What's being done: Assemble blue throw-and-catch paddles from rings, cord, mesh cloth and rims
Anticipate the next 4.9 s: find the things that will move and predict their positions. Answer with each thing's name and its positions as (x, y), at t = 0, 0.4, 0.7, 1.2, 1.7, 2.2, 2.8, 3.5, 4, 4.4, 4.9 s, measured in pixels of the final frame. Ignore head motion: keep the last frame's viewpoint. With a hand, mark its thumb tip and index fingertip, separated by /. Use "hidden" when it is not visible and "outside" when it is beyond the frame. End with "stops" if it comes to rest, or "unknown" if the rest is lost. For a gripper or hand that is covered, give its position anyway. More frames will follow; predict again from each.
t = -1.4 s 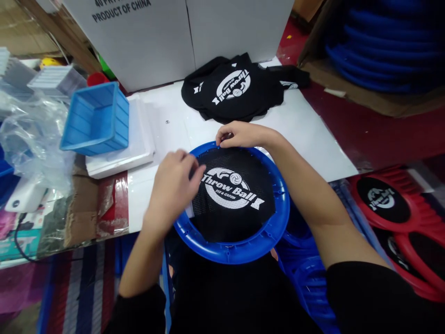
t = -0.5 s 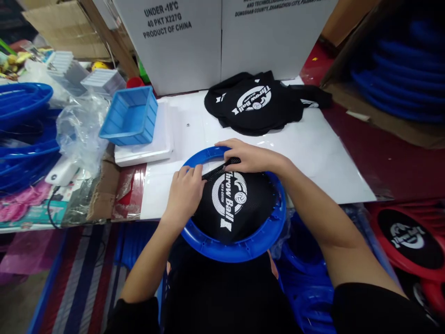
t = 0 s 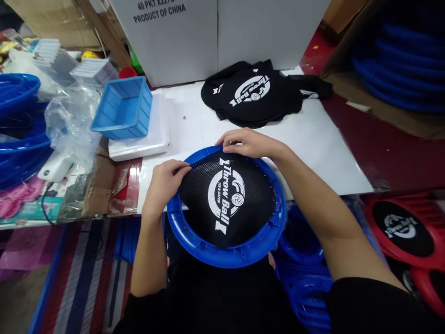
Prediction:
blue plastic ring: (227, 258) (225, 262) (222, 262) (221, 261) (222, 262) (223, 263) (216, 275) (219, 273) (219, 274) (219, 275) (225, 265)
black mesh cloth with Throw Ball logo: (227, 199) (224, 201) (220, 201) (219, 200) (219, 200) (220, 204) (215, 212) (216, 208) (216, 208) (217, 209) (225, 203)
left hand: (188, 168)/(192, 169) (186, 167)/(192, 169) (184, 164)/(191, 166) (185, 164)/(187, 165) (181, 169)/(186, 168) (179, 174)/(182, 177) (176, 177)/(178, 177) (194, 165)/(196, 168) (196, 166)/(196, 168) (195, 165)/(196, 167) (202, 209)/(192, 204)
right hand: (223, 152)/(226, 155) (222, 153)/(225, 158) (222, 155)/(225, 160) (221, 156)/(224, 159) (221, 155)/(225, 159) (211, 170)/(204, 168) (211, 170)/(216, 168) (214, 160)/(216, 163) (208, 161)/(211, 163) (207, 160)/(210, 163) (234, 158)/(235, 160)

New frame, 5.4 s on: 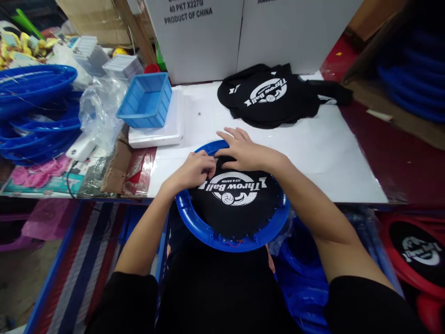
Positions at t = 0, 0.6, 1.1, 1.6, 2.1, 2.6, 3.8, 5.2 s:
blue plastic ring: (232, 245) (238, 265) (234, 266) (234, 269) (232, 265) (220, 262) stops
black mesh cloth with Throw Ball logo: (234, 193) (237, 208) (234, 207) (234, 208) (233, 206) (225, 205) stops
left hand: (201, 172)/(209, 178) (206, 170)/(207, 174) (202, 175)/(204, 170) (201, 180)/(199, 182) (195, 172)/(196, 175) (193, 165)/(195, 167) (195, 162)/(197, 165) (212, 173)/(212, 170)
right hand: (223, 166)/(216, 160) (234, 168)/(236, 167) (227, 156)/(230, 160) (225, 156)/(233, 160) (226, 156)/(231, 159) (228, 159)/(232, 159) (231, 181)/(241, 174) (231, 168)/(232, 167)

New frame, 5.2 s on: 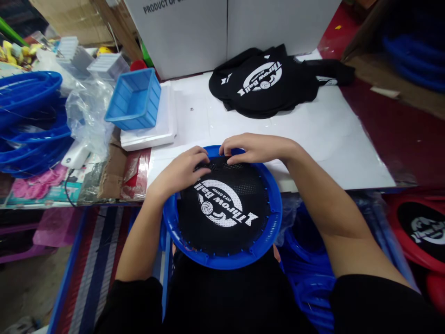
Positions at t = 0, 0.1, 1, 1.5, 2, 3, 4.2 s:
black mesh cloth with Throw Ball logo: (222, 205) (222, 206) (221, 208) (222, 208) (222, 207) (222, 203) (216, 198)
left hand: (208, 171)/(208, 167) (202, 162)/(204, 164) (199, 160)/(201, 161) (198, 160)/(201, 161) (199, 160)/(201, 162) (199, 160)/(204, 161) (190, 151)/(199, 153)
right hand: (227, 164)/(228, 163) (225, 161)/(225, 162) (221, 159)/(224, 160) (220, 156)/(224, 158) (221, 157)/(223, 159) (215, 165)/(213, 161) (212, 148)/(217, 151)

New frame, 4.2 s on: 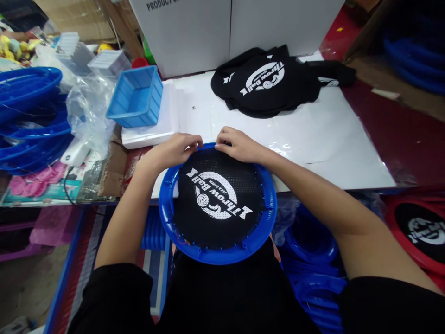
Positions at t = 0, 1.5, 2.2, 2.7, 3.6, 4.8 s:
left hand: (192, 149)/(201, 151) (218, 151)/(221, 151) (221, 150)/(221, 151) (219, 155)/(224, 153) (228, 169)/(236, 159) (232, 159)/(233, 154)
right hand: (214, 147)/(220, 150) (223, 151)/(225, 153) (225, 147)/(228, 150) (224, 147)/(225, 150) (236, 152)/(238, 155) (234, 151)/(232, 155)

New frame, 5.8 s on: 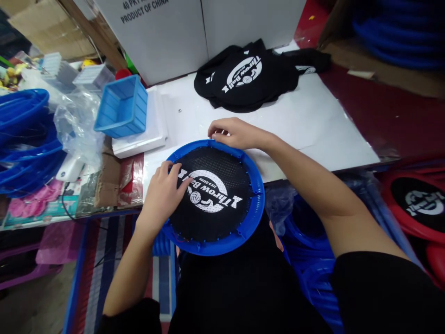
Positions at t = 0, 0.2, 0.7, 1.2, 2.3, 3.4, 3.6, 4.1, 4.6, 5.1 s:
blue plastic ring: (211, 249) (217, 246) (229, 252) (230, 252) (228, 250) (226, 229) stops
black mesh cloth with Throw Ball logo: (210, 193) (215, 191) (224, 195) (225, 194) (219, 193) (224, 177) stops
left hand: (190, 178)/(184, 166) (190, 171)/(191, 161) (199, 156)/(202, 156) (198, 149)/(199, 151) (203, 147)/(208, 148) (206, 159)/(201, 151) (205, 160)/(202, 151) (237, 164)/(238, 151) (246, 175)/(247, 152) (208, 155)/(204, 154)
right hand: (214, 137)/(209, 140) (213, 138)/(208, 142) (208, 152)/(205, 154) (204, 147)/(205, 149) (217, 145)/(215, 147) (247, 143)/(250, 143) (248, 143)/(250, 144) (249, 142)/(251, 144) (249, 137)/(251, 139) (230, 128)/(223, 128)

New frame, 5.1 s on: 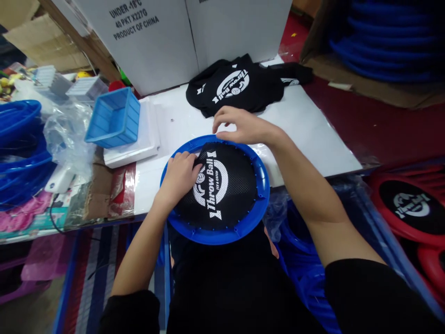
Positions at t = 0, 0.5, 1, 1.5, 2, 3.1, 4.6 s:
blue plastic ring: (216, 238) (228, 254) (224, 256) (224, 256) (224, 259) (219, 258) (218, 265)
black mesh cloth with Throw Ball logo: (215, 186) (221, 199) (215, 199) (215, 198) (215, 199) (212, 200) (210, 204)
left hand: (199, 164)/(196, 163) (199, 168)/(197, 161) (186, 161)/(189, 162) (188, 159)/(187, 164) (187, 163)/(188, 161) (196, 157)/(198, 160) (194, 160)/(195, 160)
right hand: (220, 138)/(213, 138) (219, 164)/(214, 161) (207, 156)/(208, 158) (204, 151)/(209, 154) (206, 153)/(211, 156) (203, 150)/(201, 153) (213, 155)/(213, 157)

